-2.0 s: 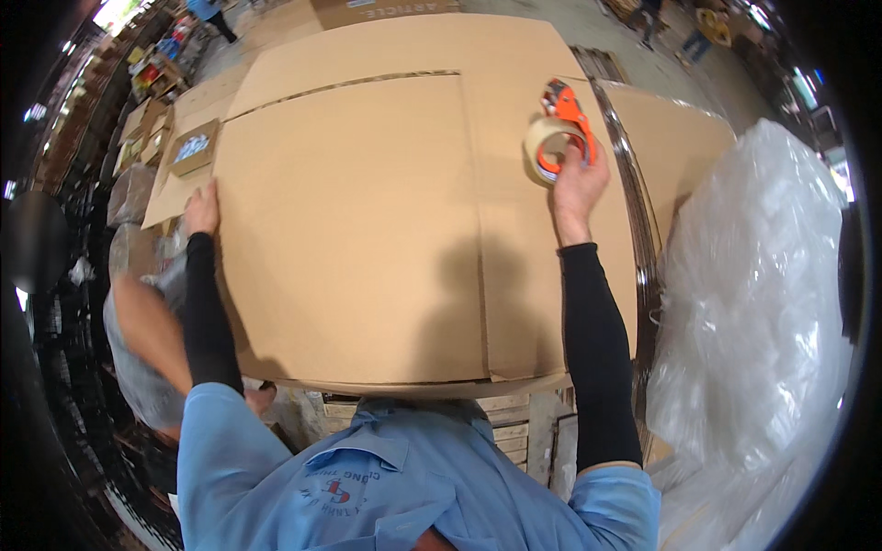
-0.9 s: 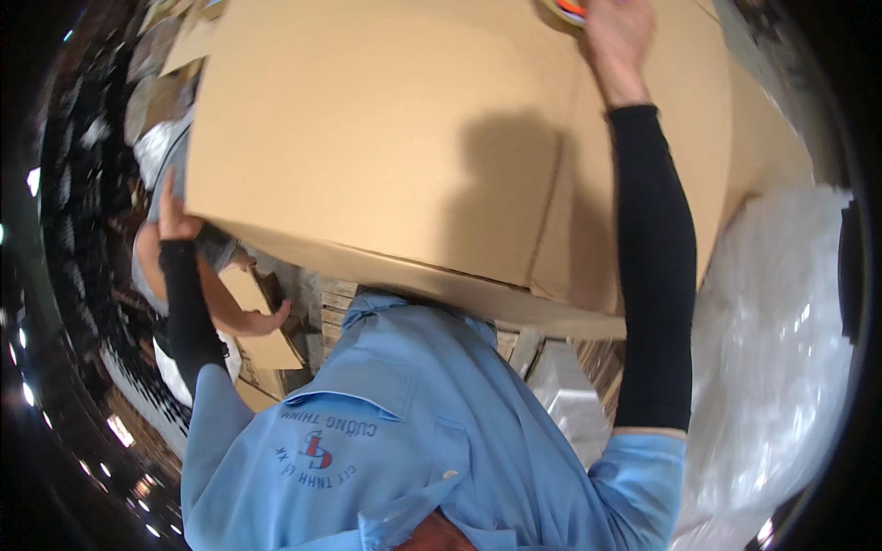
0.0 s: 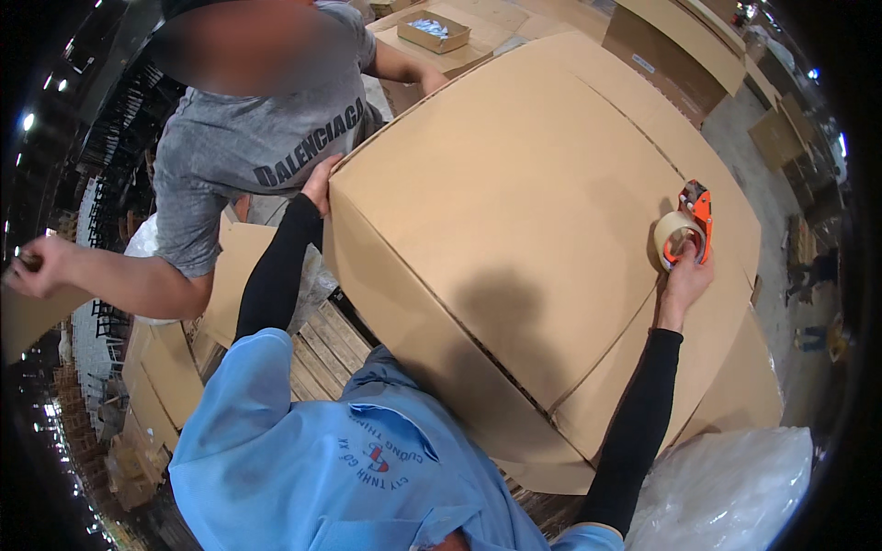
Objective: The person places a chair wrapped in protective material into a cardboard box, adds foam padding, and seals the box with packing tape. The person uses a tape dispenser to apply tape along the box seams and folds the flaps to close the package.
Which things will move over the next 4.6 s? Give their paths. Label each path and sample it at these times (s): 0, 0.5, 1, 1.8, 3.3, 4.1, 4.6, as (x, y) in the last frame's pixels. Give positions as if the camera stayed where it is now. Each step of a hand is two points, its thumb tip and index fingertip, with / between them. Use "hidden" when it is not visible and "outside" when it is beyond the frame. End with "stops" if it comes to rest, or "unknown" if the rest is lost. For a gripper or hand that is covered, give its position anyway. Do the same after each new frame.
large cardboard box: (531, 248) (526, 238) (524, 244) (538, 254) (494, 287) (567, 237) (601, 180)
orange tape dispenser: (685, 229) (681, 223) (682, 229) (701, 233) (694, 346) (671, 356) (714, 258)
left hand: (342, 153)/(358, 163) (336, 149)/(349, 159) (335, 153)/(350, 161) (412, 242)/(393, 229) (298, 208)/(323, 207) (425, 204)/(440, 188) (535, 158)/(520, 155)
right hand: (690, 241)/(693, 230) (687, 235)/(690, 226) (690, 239)/(692, 229) (700, 245)/(706, 238) (693, 355)/(693, 346) (669, 370)/(666, 361) (711, 262)/(684, 270)

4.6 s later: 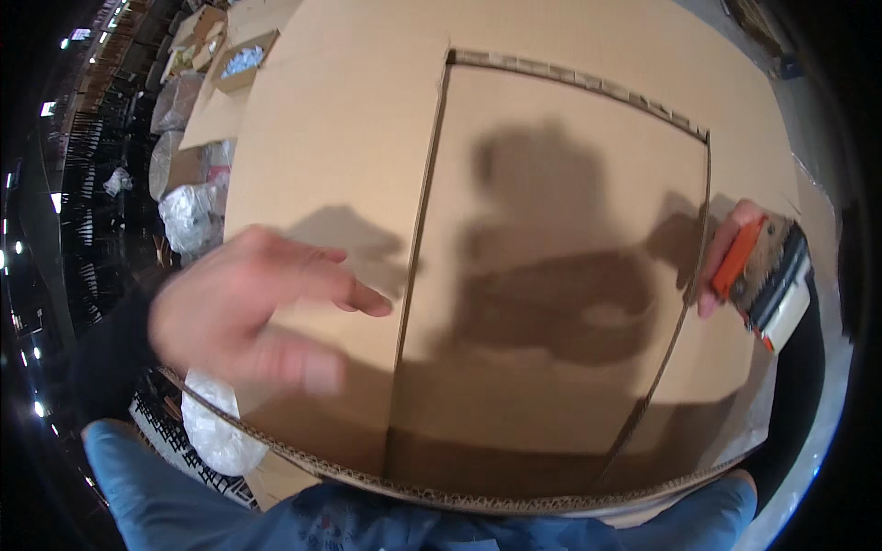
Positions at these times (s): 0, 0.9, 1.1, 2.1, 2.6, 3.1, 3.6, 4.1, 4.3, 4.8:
large cardboard box: (503, 262) (596, 364) (591, 330) (633, 356) (608, 374) (506, 244) (506, 249) (484, 309) (487, 318) (467, 304)
orange tape dispenser: (762, 275) (598, 468) stops
left hand: (354, 383)/(347, 329) (501, 369)/(498, 352) (493, 359)/(488, 341) (588, 312)/(565, 292) (590, 316)/(585, 297) (390, 63)/(366, 54) (316, 43)/(276, 32) (237, 132)/(258, 116) (255, 153)/(273, 144) (447, 85)/(418, 64)
right hand: (755, 269)/(709, 274) (616, 436)/(647, 394) (749, 393)/(799, 381) (750, 375)/(730, 337) (701, 410)/(744, 375) (780, 178)/(777, 172) (832, 204)/(806, 175) (785, 316)/(786, 307) (770, 304)/(770, 296) (644, 163)/(660, 115)

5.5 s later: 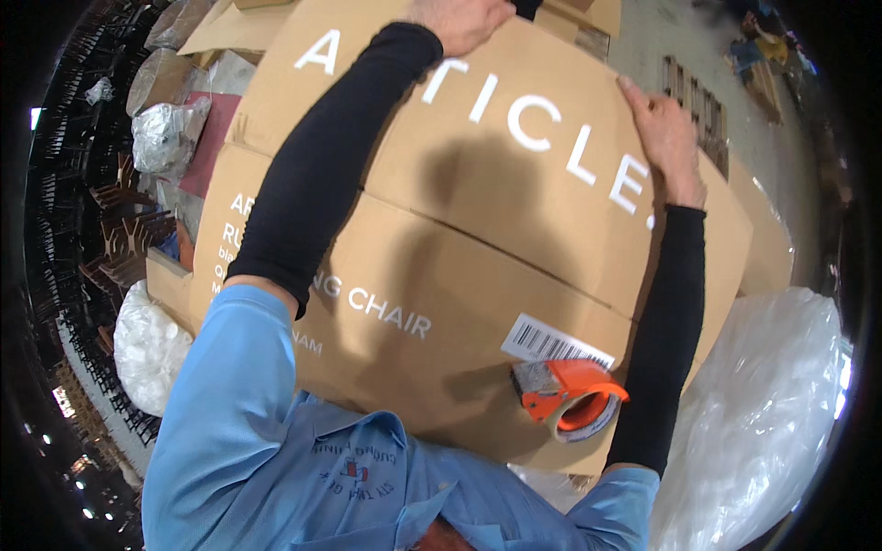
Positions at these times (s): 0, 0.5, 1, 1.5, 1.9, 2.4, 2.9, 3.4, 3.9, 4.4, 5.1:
large cardboard box: (455, 234) (438, 215) (435, 209) (446, 227) (458, 232) (460, 259) (473, 264) (479, 248) stops
orange tape dispenser: (571, 397) (571, 397) (571, 397) (571, 397) (571, 397) (571, 397) (571, 397) (586, 387) (642, 140) (613, 165) (512, 357)
left hand: (511, 3)/(491, 9) (515, 14)/(499, 13) outside outside/(309, 14) outside (502, 15)/(475, 15) (539, 30)/(519, 15) (560, 53)/(560, 48) (574, 72)/(579, 70) (609, 91)/(610, 71) (618, 183)/(620, 149)
right hand: (624, 79)/(646, 105) (530, 44)/(569, 54) (525, 38)/(566, 57) (524, 45)/(569, 62) (540, 40)/(575, 68) (543, 52)/(557, 67) (609, 89)/(579, 101) (592, 404)/(612, 356) (663, 139)/(665, 113) (630, 148)/(626, 120) (534, 360)/(542, 322)

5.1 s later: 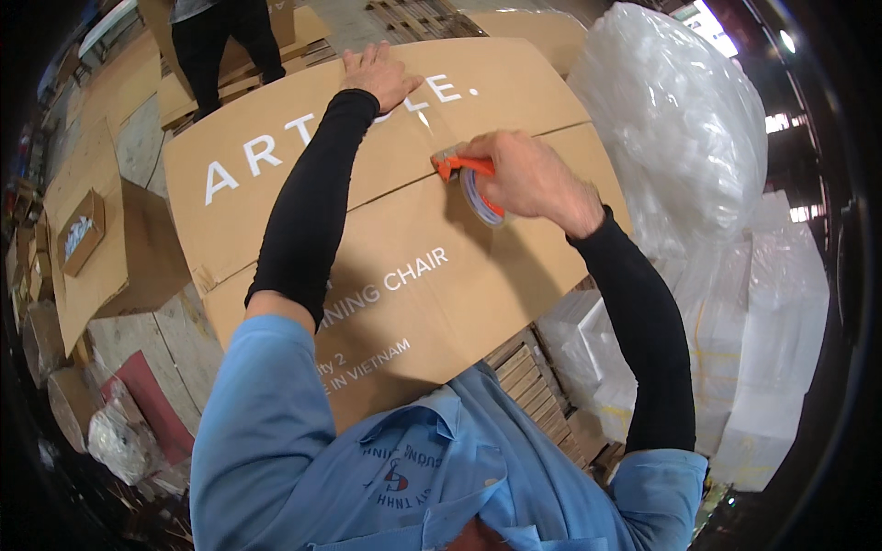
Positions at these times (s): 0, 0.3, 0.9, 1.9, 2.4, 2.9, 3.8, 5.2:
large cardboard box: (393, 207) (393, 207) (393, 207) (397, 199) (389, 220) (386, 224) (402, 222) (382, 231)
orange tape dispenser: (471, 183) (518, 272) (534, 355) (597, 115) (601, 115) (617, 95) (146, 296) (365, 231)
left hand: (413, 82)/(394, 69) (444, 107)/(409, 82) (525, 326)/(525, 289) (301, 241)/(258, 239) (295, 225)/(260, 234) (201, 218)/(189, 244) (367, 189)/(322, 179) (485, 330)/(475, 293)
right hand: (483, 174)/(462, 160) (537, 288)/(519, 257) (543, 391)/(536, 357) (607, 130)/(599, 117) (603, 121)/(586, 105) (619, 103)/(605, 91) (133, 304)/(141, 297) (424, 215)/(362, 229)

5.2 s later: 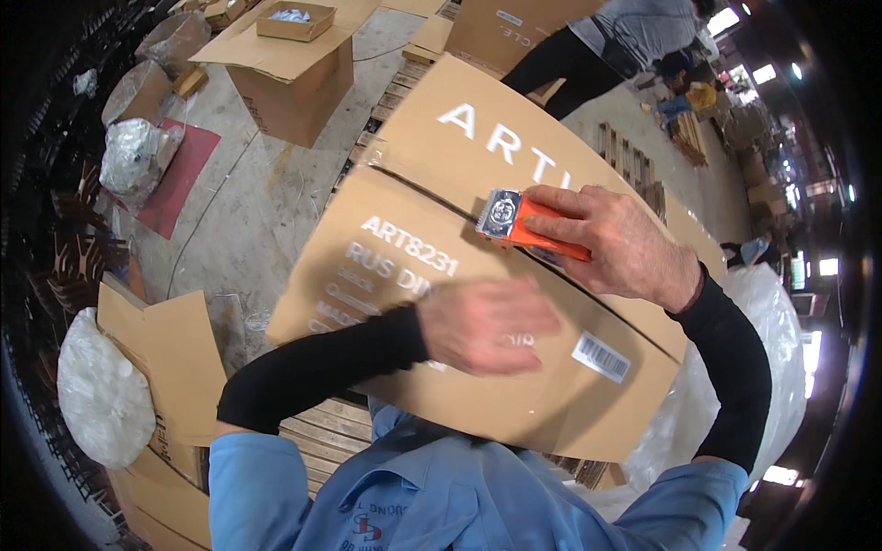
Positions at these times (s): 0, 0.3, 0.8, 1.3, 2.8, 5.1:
large cardboard box: (489, 255) (489, 255) (489, 255) (489, 255) (489, 255) (435, 265)
orange tape dispenser: (531, 227) (605, 288) (654, 334) (672, 354) (628, 333) (606, 460)
left hand: (522, 375)/(549, 339) (485, 279)/(458, 223) (567, 347)/(544, 303) (601, 382)/(590, 344) (630, 396)/(622, 364) (381, 344)/(354, 318)
right hand: (571, 259)/(536, 222) (622, 310)/(609, 285) (664, 348)/(661, 336) (678, 369)/(678, 357) (628, 339)/(629, 326) (604, 472)/(626, 448)

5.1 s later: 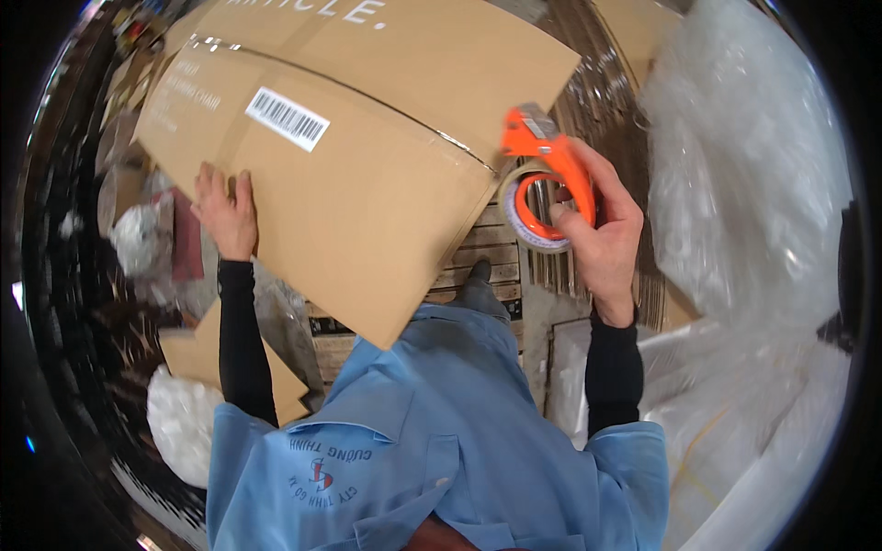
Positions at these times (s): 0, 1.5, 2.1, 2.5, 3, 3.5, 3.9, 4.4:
large cardboard box: (351, 131) (335, 102) (352, 124) stops
orange tape dispenser: (546, 182) hidden (631, 132) (506, 95) (563, 163) (586, 222) (586, 221) (504, 296)
left hand: (243, 178)/(222, 172) (427, 290)/(433, 261) (522, 206)/(492, 146) (488, 170)/(444, 135) (505, 176)/(520, 143) (542, 218)/(540, 192) (474, 250)/(504, 236) (453, 320)/(443, 317)
right hand: (561, 206)/(568, 150) (497, 285)/(498, 279) (644, 139)/(629, 95) (506, 82)/(504, 71) (579, 185)/(568, 169) (593, 221)/(583, 202) (639, 230)/(616, 228) (572, 258)/(528, 303)

